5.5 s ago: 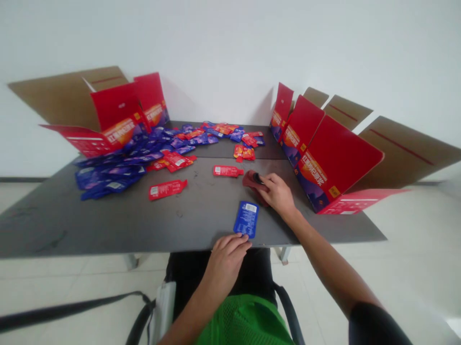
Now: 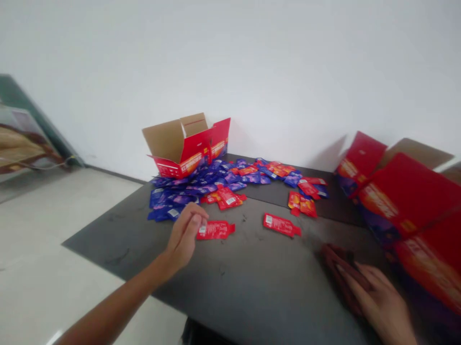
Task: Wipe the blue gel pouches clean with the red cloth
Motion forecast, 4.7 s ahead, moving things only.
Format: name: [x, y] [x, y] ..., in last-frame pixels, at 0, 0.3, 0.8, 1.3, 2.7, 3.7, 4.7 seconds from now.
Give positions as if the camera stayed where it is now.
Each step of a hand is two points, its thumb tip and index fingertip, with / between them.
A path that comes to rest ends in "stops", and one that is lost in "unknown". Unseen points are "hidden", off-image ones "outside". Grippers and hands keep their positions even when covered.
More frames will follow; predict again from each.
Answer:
red cloth: [343, 273] [331, 272] [329, 268] [328, 265] [341, 268] [302, 270] [297, 269]
blue gel pouch: [261, 179] [261, 179] [261, 179] [256, 179] [302, 309] [293, 313] [293, 313]
left hand: [198, 215]/[207, 219] [272, 234]/[266, 239] [267, 183]/[264, 177] [266, 180]/[263, 175] [312, 342]/[308, 304] outside outside
right hand: [347, 275]/[345, 267] [337, 274]/[333, 258] [336, 268]/[327, 256] [336, 265]/[327, 253] [346, 269]/[345, 256] [305, 285]/[302, 268] [304, 276]/[302, 262]

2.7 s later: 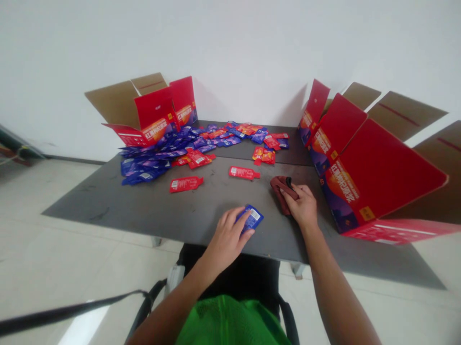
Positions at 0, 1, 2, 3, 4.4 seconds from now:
red cloth: [282, 192] [250, 196] [250, 197] [227, 222] [282, 193]
blue gel pouch: [249, 218] [244, 223] [244, 223] [249, 216] [242, 226]
left hand: [251, 232]/[251, 213] [230, 254]/[240, 250] [231, 252]/[239, 250] [232, 252]/[238, 250] [231, 216]/[223, 198]
right hand: [283, 190]/[286, 184] [251, 203]/[251, 195] [253, 201]/[254, 192] [234, 225]/[231, 212] [284, 193]/[286, 186]

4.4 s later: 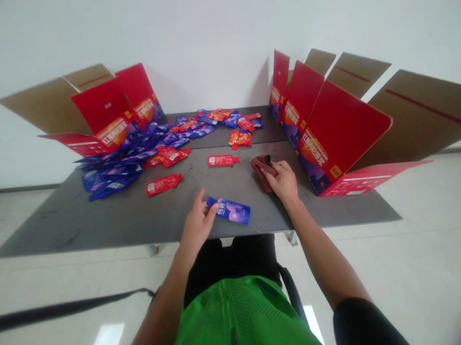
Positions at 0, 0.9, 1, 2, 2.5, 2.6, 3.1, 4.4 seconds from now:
red cloth: [262, 171] [260, 173] [260, 174] [222, 185] [222, 180] [219, 179] [220, 178] [249, 161]
left hand: [217, 204]/[205, 189] [244, 232]/[246, 213] [250, 231]/[251, 211] [225, 239]/[235, 231] [226, 238]/[235, 232] [226, 238]/[235, 232] [226, 238]/[235, 232] [238, 195]/[228, 185]
right hand: [264, 170]/[265, 164] [261, 172]/[262, 166] [261, 172]/[262, 166] [225, 190]/[222, 181] [225, 183]/[223, 175] [223, 186]/[220, 178] [224, 185]/[222, 176] [250, 160]/[253, 155]

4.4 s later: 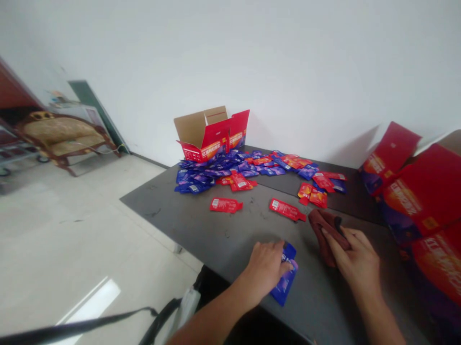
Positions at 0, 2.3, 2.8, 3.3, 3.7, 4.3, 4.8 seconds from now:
red cloth: [326, 233] hidden hidden [316, 238] [314, 237] stops
left hand: [296, 265]/[286, 243] [197, 160]/[199, 160] [190, 157]/[194, 155] [189, 151]/[190, 146] [251, 186]/[248, 188] [280, 177]/[278, 172] [282, 176]/[280, 171]

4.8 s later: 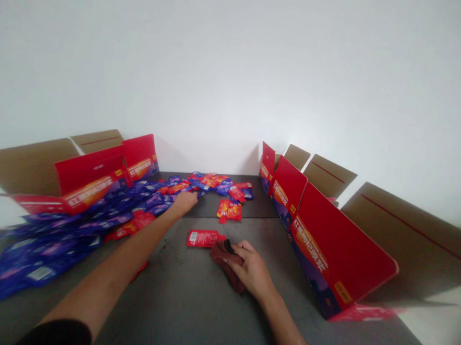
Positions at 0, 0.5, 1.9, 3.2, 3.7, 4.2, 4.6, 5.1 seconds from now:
red cloth: [227, 262] [240, 254] [205, 290] [190, 297] [200, 276] [204, 267] [188, 320] [227, 248]
blue gel pouch: [197, 195] [214, 245] [213, 324] [214, 332] [214, 321] [215, 320] outside [213, 322]
left hand: [200, 199]/[198, 195] [205, 244]/[207, 242] outside outside outside outside outside outside/[210, 343]
right hand: [226, 258]/[225, 254] [239, 249]/[238, 242] [208, 295]/[206, 278] [196, 309]/[195, 287] [202, 286]/[203, 267] [208, 275]/[207, 259] [193, 333]/[192, 311] [232, 252]/[232, 242]

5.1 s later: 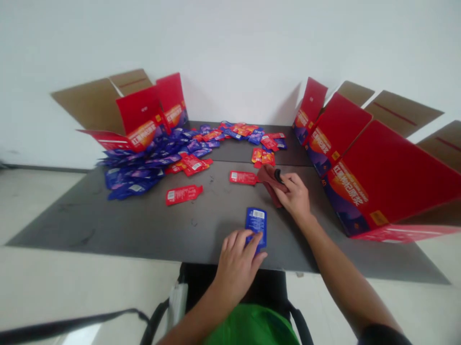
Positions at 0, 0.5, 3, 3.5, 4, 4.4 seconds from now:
red cloth: [270, 182] [284, 180] hidden [271, 190] [269, 192] [265, 193]
left hand: [264, 253]/[261, 234] [263, 233]/[256, 225] [83, 151]/[92, 145] [150, 166]/[161, 165] [223, 149]/[222, 144] [223, 146]/[221, 141]
right hand: [275, 185]/[274, 178] [286, 181]/[288, 173] unknown

